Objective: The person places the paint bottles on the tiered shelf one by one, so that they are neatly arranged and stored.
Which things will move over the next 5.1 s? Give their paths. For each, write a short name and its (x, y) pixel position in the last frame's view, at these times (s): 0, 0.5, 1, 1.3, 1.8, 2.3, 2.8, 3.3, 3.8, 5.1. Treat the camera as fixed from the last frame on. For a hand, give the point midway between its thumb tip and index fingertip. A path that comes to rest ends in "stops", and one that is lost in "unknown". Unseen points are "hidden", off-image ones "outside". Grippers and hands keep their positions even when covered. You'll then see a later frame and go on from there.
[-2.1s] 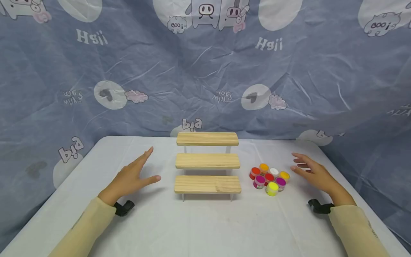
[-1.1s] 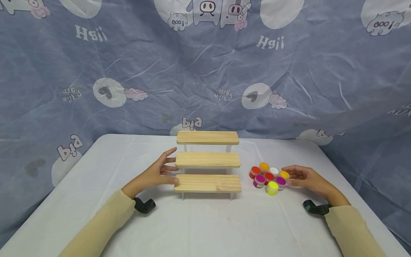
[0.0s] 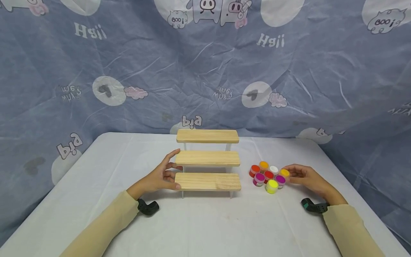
golden yellow paint jar: (284, 174) (286, 173) (285, 171) (286, 168) (280, 167) (274, 168) (265, 164) (256, 159) (247, 153) (216, 132)
right hand: (289, 176) (290, 174) (289, 170) (290, 167) (286, 167) (279, 168) (270, 164) (261, 159) (251, 153) (221, 132)

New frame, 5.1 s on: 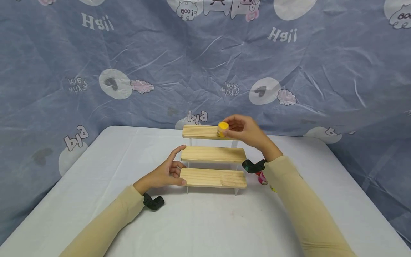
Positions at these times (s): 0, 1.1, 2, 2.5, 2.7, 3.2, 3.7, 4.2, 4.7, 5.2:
golden yellow paint jar: (223, 129) (198, 126) (193, 126) stops
right hand: (228, 129) (203, 124) (200, 123) (209, 124) (213, 125) (221, 132) (236, 135) (254, 138) (266, 152) (280, 162)

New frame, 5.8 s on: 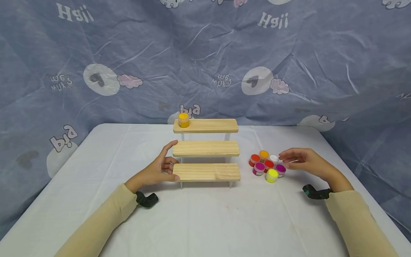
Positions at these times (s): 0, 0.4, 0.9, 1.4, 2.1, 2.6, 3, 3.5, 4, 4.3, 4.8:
purple paint jar: (280, 171) (280, 171) (280, 171) (283, 171) (285, 167) (280, 165) (270, 162) (251, 153) (234, 139) (226, 132) (211, 126)
right hand: (287, 161) (288, 169) (285, 170) (288, 171) (289, 166) (283, 165) (274, 161) (255, 153) (238, 140) (231, 133) (217, 125)

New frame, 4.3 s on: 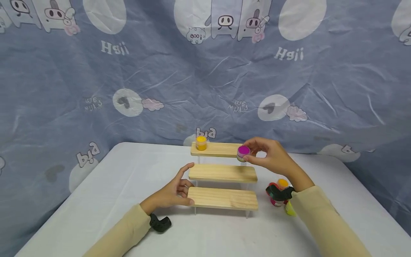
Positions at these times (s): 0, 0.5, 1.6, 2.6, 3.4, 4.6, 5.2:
purple paint jar: (243, 153) (228, 147) (215, 143) stops
right hand: (248, 155) (234, 147) (219, 141) (237, 147) (269, 163) (299, 183) (296, 188)

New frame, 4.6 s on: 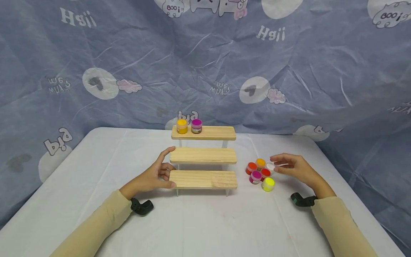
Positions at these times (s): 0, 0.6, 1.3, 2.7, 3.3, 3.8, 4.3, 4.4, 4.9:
white paint jar: (270, 168) (270, 169) (273, 169) (269, 158) (254, 154) (243, 150) (232, 143) (231, 140) (221, 131)
right hand: (277, 164) (274, 168) (276, 169) (273, 158) (258, 153) (247, 149) (237, 142) (236, 140) (226, 128)

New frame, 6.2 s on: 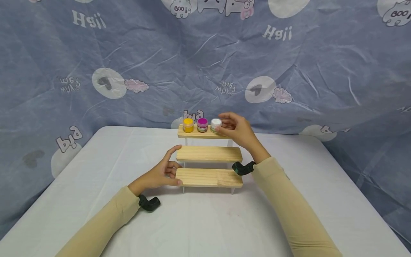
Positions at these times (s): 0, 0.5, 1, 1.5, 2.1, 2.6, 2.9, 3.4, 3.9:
neon yellow paint jar: (275, 184) (275, 184) (275, 184) (275, 184) (275, 184) (275, 184) (275, 183) (276, 185) (281, 189)
right hand: (222, 123) (232, 128) (246, 133) (260, 151) (273, 170) (282, 178) (281, 182) (280, 185) (284, 188)

